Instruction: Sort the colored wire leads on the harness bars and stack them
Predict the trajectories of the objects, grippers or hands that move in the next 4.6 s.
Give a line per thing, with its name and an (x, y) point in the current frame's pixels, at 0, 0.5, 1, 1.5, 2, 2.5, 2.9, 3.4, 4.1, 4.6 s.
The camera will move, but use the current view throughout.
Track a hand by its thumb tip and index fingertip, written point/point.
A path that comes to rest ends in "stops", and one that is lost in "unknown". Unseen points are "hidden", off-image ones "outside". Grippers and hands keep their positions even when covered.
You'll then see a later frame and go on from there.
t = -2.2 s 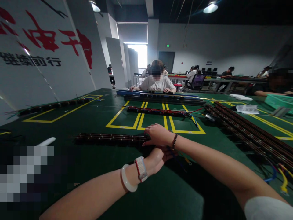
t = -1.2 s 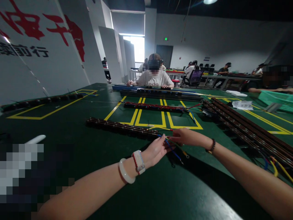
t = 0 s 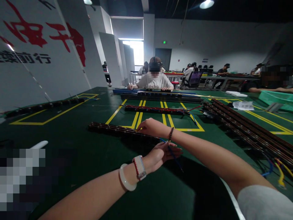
left hand: (170, 142)/(175, 146) (168, 142)/(174, 150) (160, 147)/(150, 154) (154, 136)/(149, 135) (150, 139)/(149, 136) (173, 150)/(174, 146) (165, 145)/(156, 153) (173, 144)/(176, 148) (169, 138)/(174, 140) (169, 137)/(171, 143)
right hand: (140, 131)/(138, 132) (172, 129)/(170, 130) (175, 135)/(172, 134) (175, 134)/(172, 133) (174, 135)/(171, 134) (172, 138)/(170, 140) (170, 138)/(169, 145) (169, 143)/(171, 147) (169, 143)/(169, 144) (170, 149)/(168, 147)

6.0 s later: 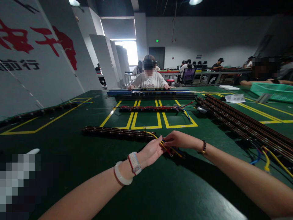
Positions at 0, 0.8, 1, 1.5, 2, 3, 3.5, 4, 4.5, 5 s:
left hand: (164, 136)/(168, 139) (160, 134)/(167, 140) (160, 135)/(164, 141) (161, 136)/(163, 142) (160, 136)/(164, 142) (161, 135)/(168, 139) (157, 133)/(164, 142) (163, 140)/(168, 143) (163, 140)/(168, 143) (161, 143)/(159, 154)
right hand: (164, 144)/(168, 149) (167, 145)/(165, 146) (170, 132)/(166, 131) (163, 122)/(163, 123) (165, 128)/(162, 125) (166, 152)/(167, 153) (167, 136)/(165, 136) (136, 129)/(138, 130) (140, 128)/(137, 125) (164, 133)/(162, 132)

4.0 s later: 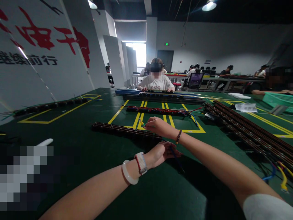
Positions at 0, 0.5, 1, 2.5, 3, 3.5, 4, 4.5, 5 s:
left hand: (171, 144)/(176, 147) (171, 143)/(176, 147) (168, 146)/(165, 157) (150, 134)/(152, 134) (158, 132)/(158, 136) (191, 175)/(200, 175) (168, 150)/(159, 149) (174, 145)/(173, 152) (172, 142)/(178, 144)
right hand: (145, 129)/(146, 130) (149, 129)/(146, 126) (171, 136)/(169, 135) (170, 138)/(169, 138) (170, 137)/(170, 140) (168, 139)/(169, 146) (170, 141)/(170, 146) (169, 143)/(170, 149) (171, 144)/(172, 148)

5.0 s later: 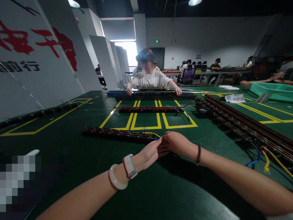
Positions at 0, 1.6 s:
right hand: (164, 141)/(165, 145) (162, 149)/(167, 147)

